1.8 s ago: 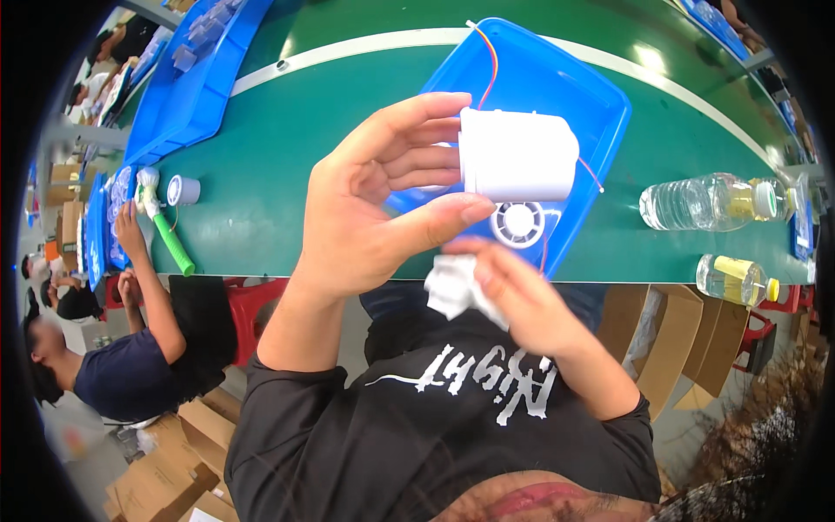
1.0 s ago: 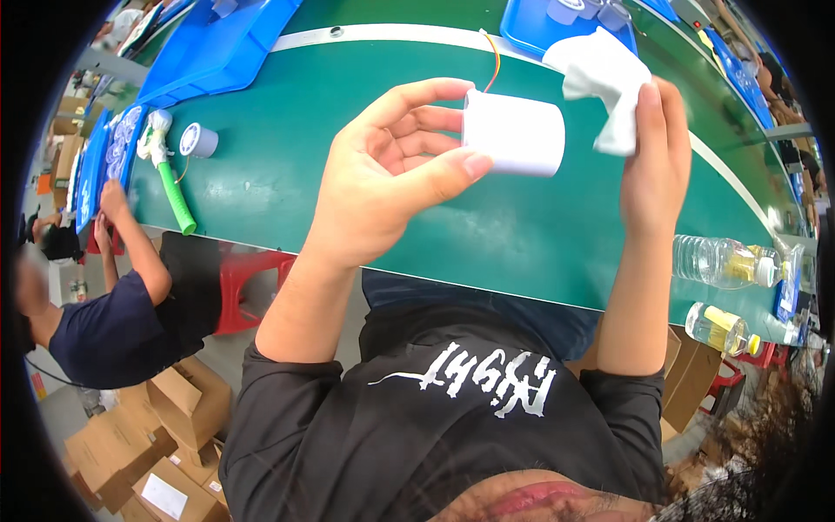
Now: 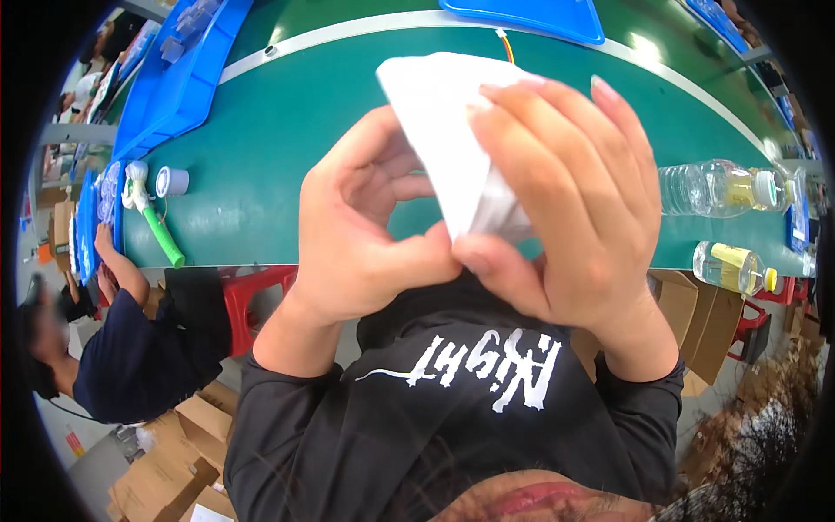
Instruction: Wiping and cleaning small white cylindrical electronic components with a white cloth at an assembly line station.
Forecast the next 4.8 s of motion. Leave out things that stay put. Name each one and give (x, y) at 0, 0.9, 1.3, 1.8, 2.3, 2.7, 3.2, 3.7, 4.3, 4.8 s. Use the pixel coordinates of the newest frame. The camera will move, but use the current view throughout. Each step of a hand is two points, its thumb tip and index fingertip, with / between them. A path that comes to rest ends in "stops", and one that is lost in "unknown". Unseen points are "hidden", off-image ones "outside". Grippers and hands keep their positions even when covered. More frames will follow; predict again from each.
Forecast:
white cloth: (446, 130) (582, 188) (608, 197) (604, 220) (545, 244) (576, 259) (568, 250) (554, 210) (601, 245) (560, 252)
white cylindrical component with wire: (502, 209) (529, 188) (535, 187) (545, 185) (534, 179) (533, 178) (520, 177) (525, 185) (539, 175) (511, 167)
left hand: (467, 230)/(448, 102) (485, 235)/(465, 106) (477, 234)/(460, 92) (484, 228)/(476, 93) (487, 224)/(474, 108) (487, 219)/(491, 117) (474, 215)/(479, 123) (487, 212)/(512, 147) (487, 204)/(508, 128) (510, 249)/(535, 157)
right hand: (473, 220)/(497, 117) (622, 279)/(595, 185) (651, 215)/(611, 172) (652, 218)/(604, 188) (546, 290)/(541, 239) (651, 226)/(592, 200) (616, 227)/(584, 202) (530, 253)/(536, 208) (647, 255)/(622, 215) (604, 255)/(565, 231)

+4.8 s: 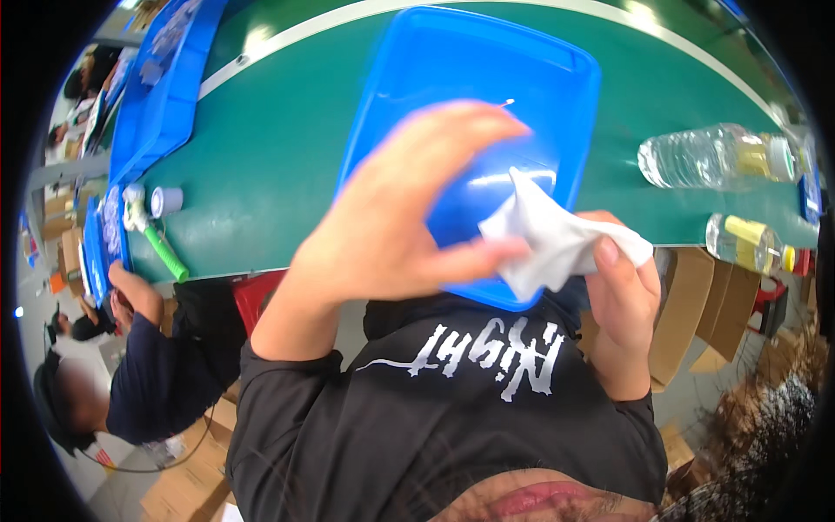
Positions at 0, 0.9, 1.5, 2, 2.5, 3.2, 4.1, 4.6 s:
white cloth: (555, 241) (529, 229) (616, 146) (558, 183) (563, 234) (629, 222) (606, 241) (583, 246)
white cylindrical component with wire: (490, 155) (450, 145) stops
white cylindrical component with wire: (166, 201) (181, 184) (470, 159) (500, 183) (527, 299) (556, 189) (558, 214) (543, 213)
left hand: (496, 242)/(515, 140) (186, 194)/(177, 161) (457, 198)/(442, 102) (530, 234)/(507, 135) (502, 312)/(543, 248) (510, 235)/(500, 102) (506, 237)/(534, 151) (488, 245)/(523, 155)
right hand: (602, 244)/(560, 217) (588, 212)/(555, 183) (653, 216)/(624, 150) (494, 291)/(549, 152) (583, 242)/(484, 227) (674, 190)/(628, 175) (620, 235)/(590, 212) (614, 219)/(578, 215)

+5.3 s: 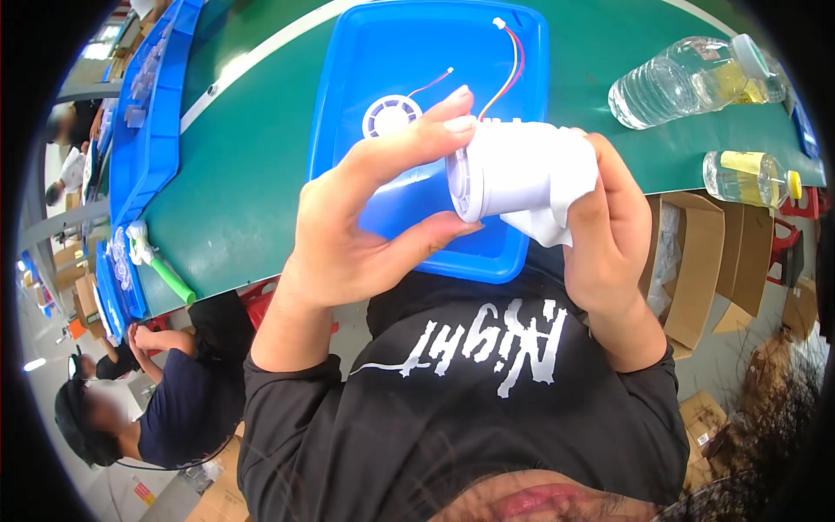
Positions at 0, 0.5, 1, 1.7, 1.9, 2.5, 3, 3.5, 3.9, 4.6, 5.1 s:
white cloth: (565, 189) (568, 187) (559, 181) (597, 128) (550, 115) (584, 129) (590, 120) (536, 28) (534, 35) (556, 53) (514, 57)
white cylindrical component with wire: (504, 168) (510, 163) (505, 160) (486, 164) (458, 172) (366, 132) (401, 50) stops
shallow blue plastic tray: (432, 133) (432, 133) (432, 133) (432, 133) (432, 133) (432, 133) (439, 137) (442, 71) (451, 62) (446, 53) (446, 53)
left hand: (463, 216)/(453, 105) (487, 222)/(470, 98) (471, 203)/(466, 99) (441, 202)/(402, 84) (425, 207)/(385, 101) (384, 152)/(366, 99) (376, 82)/(352, 48) (358, 43)/(345, 18) (378, 22)/(368, 12) (387, 22)/(379, 17) (382, 34)/(377, 29)
right hand: (578, 168)/(545, 163) (550, 195)/(552, 170) (560, 168)/(539, 161) (602, 189)/(555, 113) (593, 141)/(535, 102) (636, 116)/(604, 99) (632, 95)/(600, 85) outside outside/(511, 1) (572, 10)/(529, 14) (533, 13)/(494, 23)

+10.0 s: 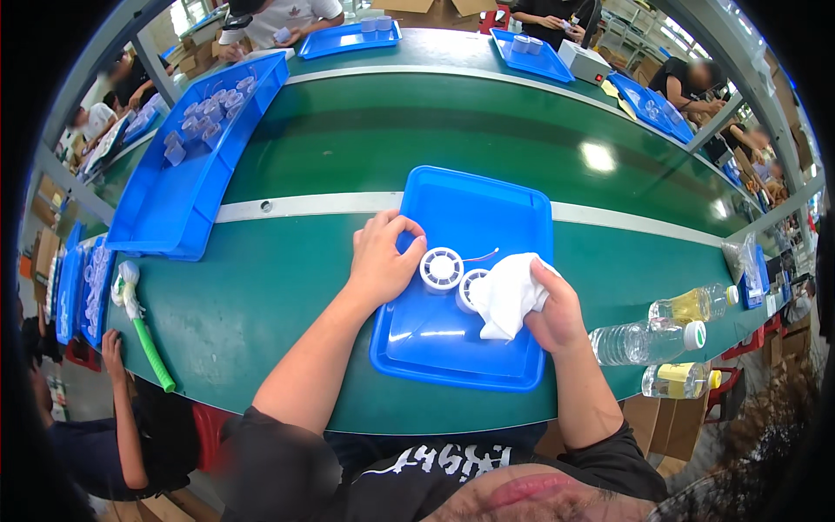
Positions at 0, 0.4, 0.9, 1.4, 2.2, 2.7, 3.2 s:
white cloth: (509, 295) (510, 295) (509, 296) (517, 293) (516, 305) (511, 301) (529, 316)
left hand: (420, 241)/(416, 236) (422, 241)/(417, 236) (421, 241)/(416, 235) (430, 238)/(426, 232) (427, 246)/(422, 239) (418, 237)/(407, 215) (348, 207)/(343, 188)
right hand: (536, 259)/(509, 257) (537, 259)/(510, 258) (539, 259)/(511, 258) (546, 256)/(518, 256) (545, 267)/(516, 270) (539, 266)/(511, 267) (564, 285)/(533, 276)

